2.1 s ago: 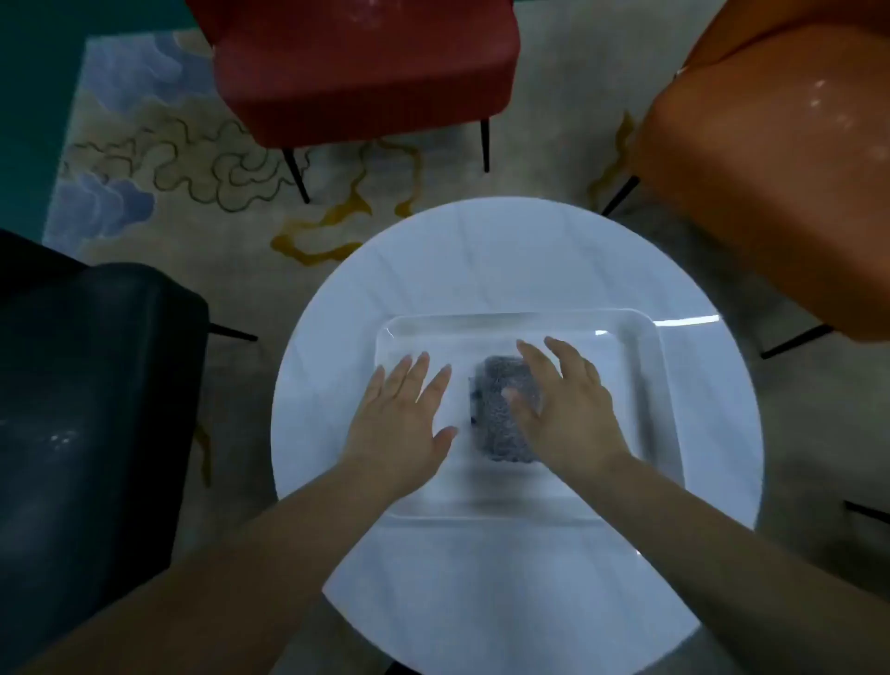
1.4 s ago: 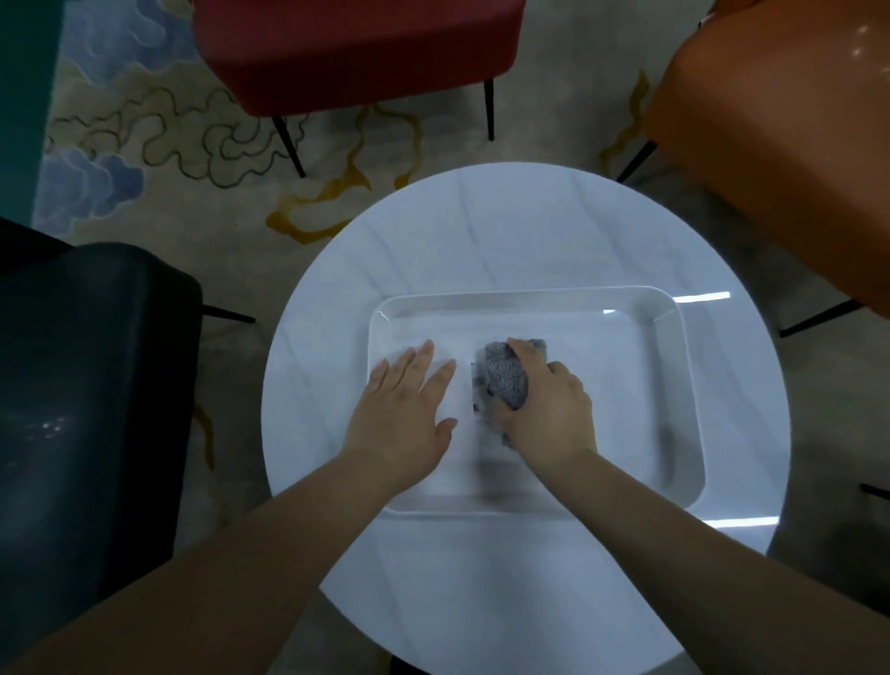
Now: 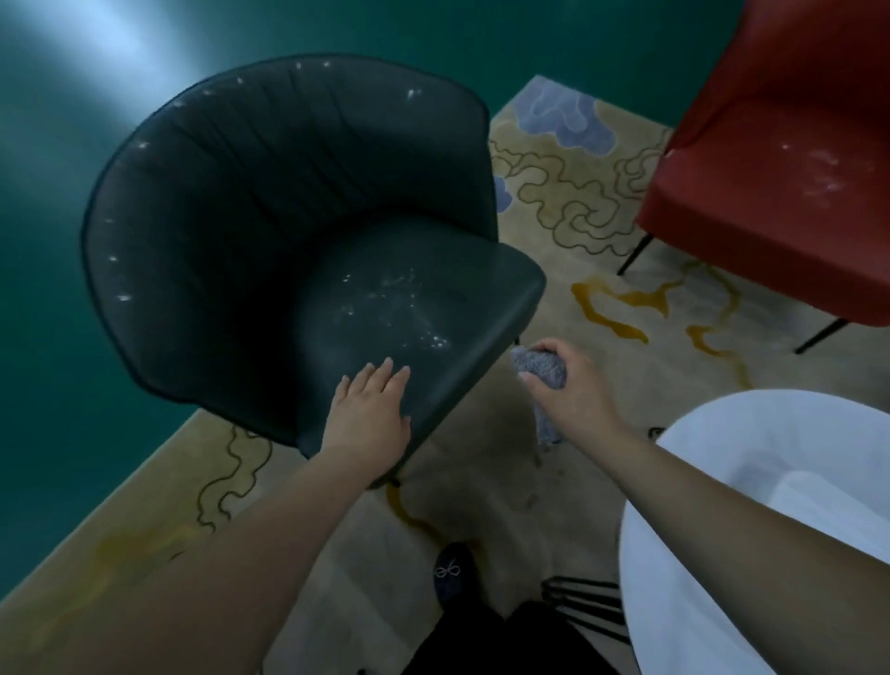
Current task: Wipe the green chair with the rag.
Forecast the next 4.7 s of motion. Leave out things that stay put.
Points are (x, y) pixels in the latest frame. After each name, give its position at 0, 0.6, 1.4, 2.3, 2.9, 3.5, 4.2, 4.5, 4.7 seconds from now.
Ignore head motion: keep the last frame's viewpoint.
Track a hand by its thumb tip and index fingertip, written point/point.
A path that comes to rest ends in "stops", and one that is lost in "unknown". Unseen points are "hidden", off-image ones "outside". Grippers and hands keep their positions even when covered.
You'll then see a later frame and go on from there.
gray rag: (542, 379) (434, 286) (368, 262) (344, 273) (347, 271) (328, 324) (389, 250) (373, 278) (393, 236)
left hand: (410, 407)/(404, 355) (361, 343)/(324, 309) (349, 336)/(307, 314) (352, 339)/(307, 314) (350, 344)/(304, 322) (354, 353)/(307, 339) (367, 343)/(323, 323) stops
right hand: (520, 372)/(530, 350) (423, 294)/(424, 271) (365, 276)/(359, 253) (353, 280)/(343, 270) (357, 276)/(344, 265) (339, 327)/(321, 323) (400, 256)/(389, 243) (384, 282)/(370, 273) (398, 242)/(393, 233)

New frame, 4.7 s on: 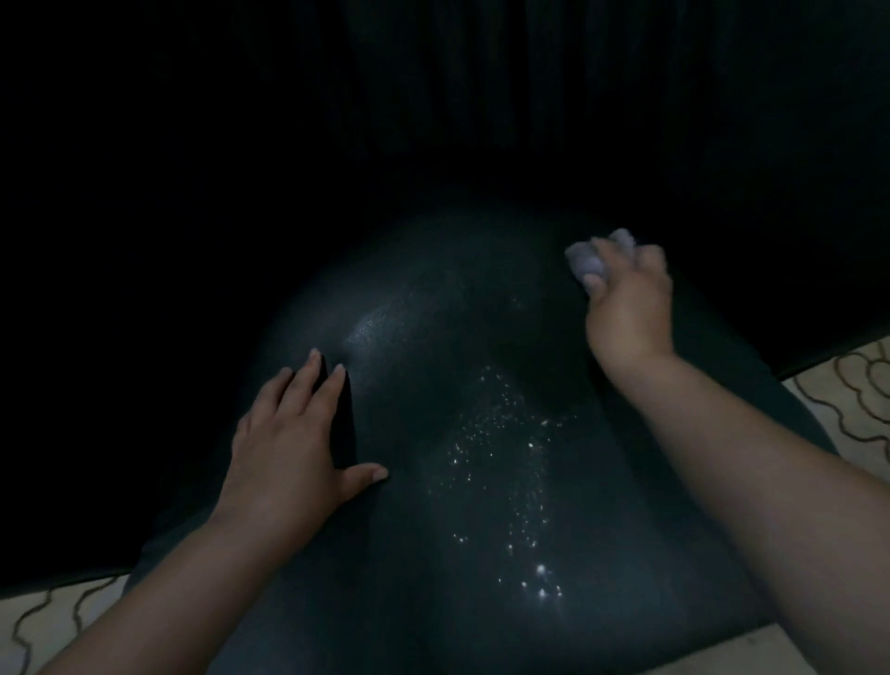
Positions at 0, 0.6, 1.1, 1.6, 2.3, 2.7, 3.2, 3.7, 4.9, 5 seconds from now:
gray rag: (591, 259) (484, 347) (526, 396) (546, 392) (507, 335) (540, 376) (434, 454) (559, 512) (484, 523) (558, 531)
left hand: (390, 467)/(336, 355) (403, 465)/(352, 347) (396, 513)/(351, 388) (393, 519)/(351, 395) (388, 506)/(350, 401) (387, 546)/(349, 434) (367, 595)/(319, 472) (383, 598)/(320, 471) (369, 649)/(348, 502) (361, 647)/(336, 500)
right hand: (590, 273)/(590, 246) (503, 374)/(475, 337) (527, 412)/(528, 365) (546, 411)/(544, 382) (510, 347)/(509, 322) (539, 386)/(540, 360) (428, 482)/(425, 446) (548, 535)/(551, 494) (477, 537)/(489, 501) (551, 528)/(570, 495)

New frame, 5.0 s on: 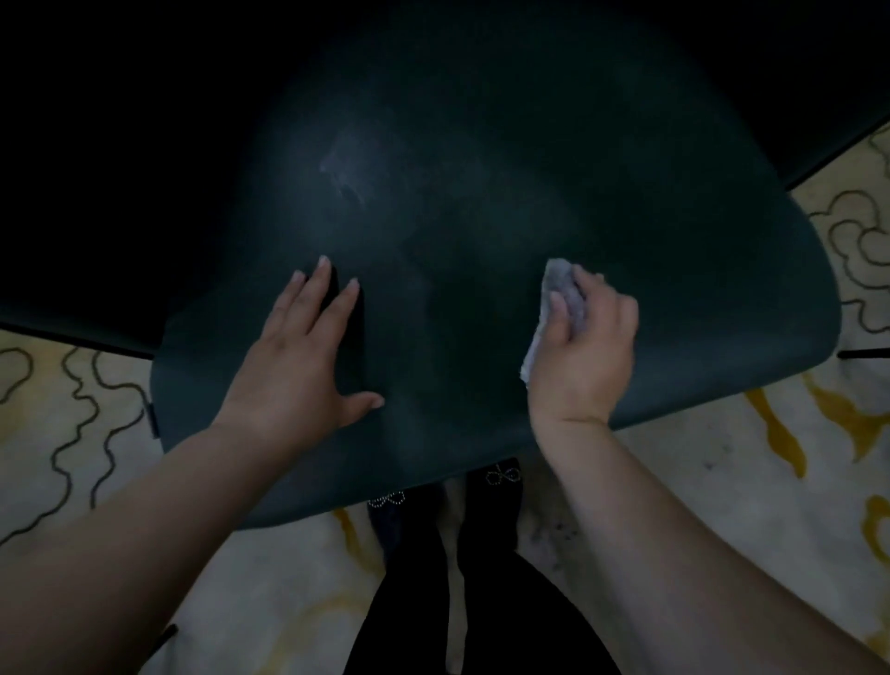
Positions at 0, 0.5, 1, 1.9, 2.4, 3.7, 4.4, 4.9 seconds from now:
gray rag: (559, 302) (521, 239) (423, 171) outside hidden hidden hidden hidden
left hand: (378, 402)/(348, 276) (350, 389)/(305, 267) (329, 372)/(268, 256) outside unknown
right hand: (553, 298)/(572, 269) (524, 242)/(529, 209) (434, 176)/(427, 142) outside unknown

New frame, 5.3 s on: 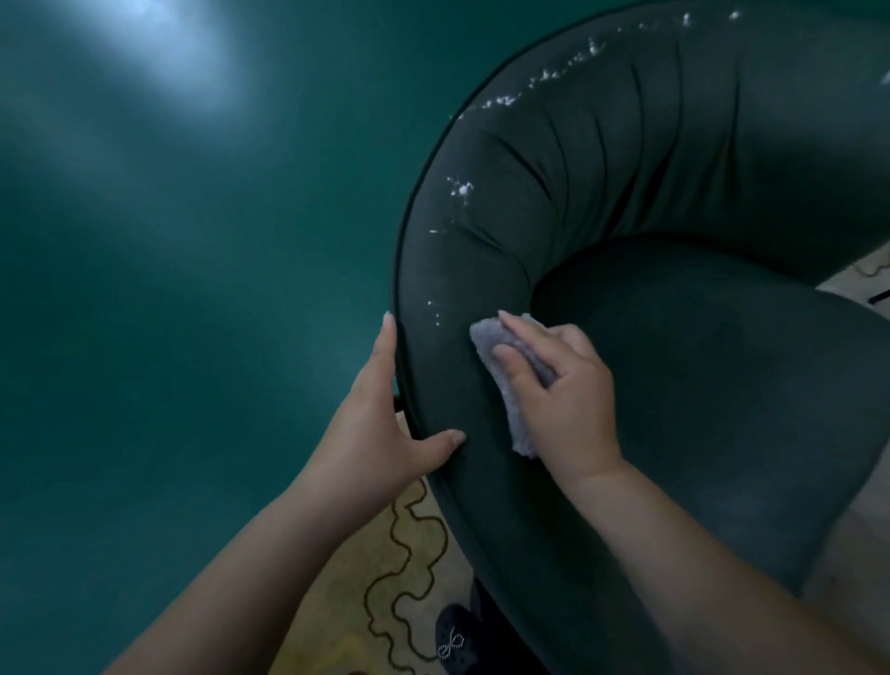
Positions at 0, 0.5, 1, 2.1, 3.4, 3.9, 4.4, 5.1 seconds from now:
gray rag: (510, 367) (441, 306) (509, 303) (498, 208) (491, 72) (508, 89) (564, 150) (590, 185)
left hand: (463, 438)/(387, 309) (430, 386)/(376, 261) (427, 328)/(391, 204) (444, 258)/(427, 146) (451, 165)/(469, 107) (445, 140)/(498, 64) (472, 113)/(533, 55) (484, 96)/(547, 43)
right hand: (497, 346)/(504, 307) (428, 294)/(429, 260) (511, 279)/(521, 255) (491, 193)/(507, 167) (475, 68)/(489, 53) (512, 64)/(537, 58) (575, 130)/(589, 119) (610, 159)/(620, 161)

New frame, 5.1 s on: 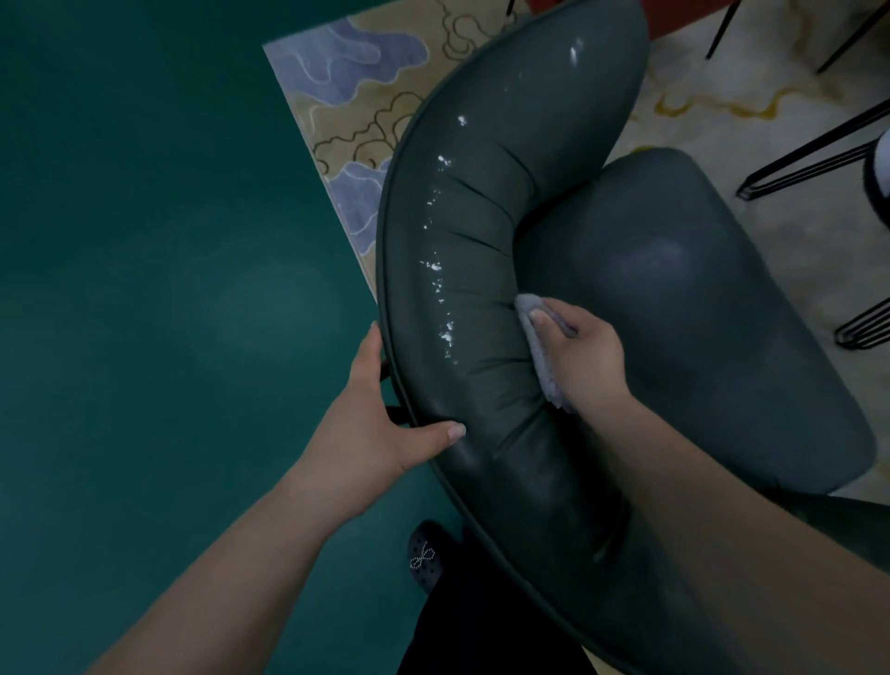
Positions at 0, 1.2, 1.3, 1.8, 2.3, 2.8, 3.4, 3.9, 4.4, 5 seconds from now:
gray rag: (540, 338) (508, 302) (467, 313) (480, 313) (472, 270) (470, 281) (425, 235) (488, 222) (450, 149) (490, 142)
left hand: (471, 439)/(402, 307) (445, 408)/(371, 279) (439, 410)/(368, 280) unknown
right hand: (533, 308)/(529, 295) (495, 276)/(500, 249) (448, 294)/(449, 260) (466, 301)/(467, 269) (463, 248)/(466, 222) (458, 268)/(458, 241) (413, 213)/(431, 193) (489, 197)/(505, 183) (438, 134)/(454, 122) (483, 122)/(497, 108)

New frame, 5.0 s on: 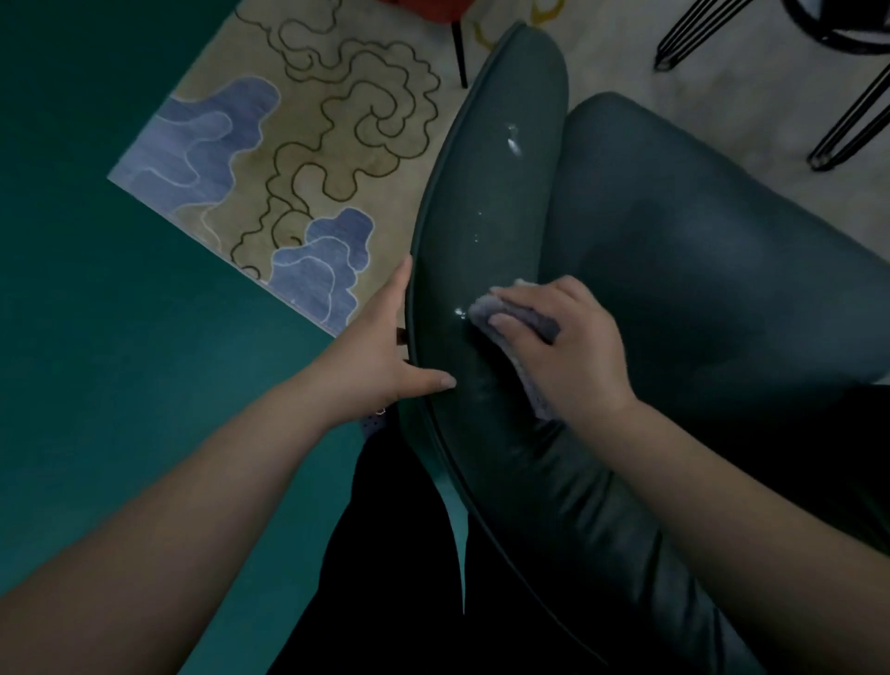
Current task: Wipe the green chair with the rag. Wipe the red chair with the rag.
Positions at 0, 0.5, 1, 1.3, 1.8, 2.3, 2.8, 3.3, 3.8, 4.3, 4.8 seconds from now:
gray rag: (510, 331) (477, 294) (486, 211) (501, 171) (537, 95) (556, 196) (537, 94) (539, 69) (585, 157) outside outside
left hand: (462, 382)/(413, 251) (451, 308)/(426, 176) (449, 272)/(442, 140) (465, 232)/(454, 111) (483, 210)/(471, 91) (481, 208)/(468, 87) (490, 213)/(480, 89) (504, 192)/(486, 64) (467, 126)/(468, 35) outside outside
right hand: (492, 316)/(494, 287) (467, 287)/(472, 264) (482, 190)/(499, 175) (503, 152)/(521, 127) (554, 66)/(555, 60) (558, 179)/(563, 167) (538, 70)/(548, 54) (548, 32)/(552, 25) (599, 120)/(596, 129) outside outside

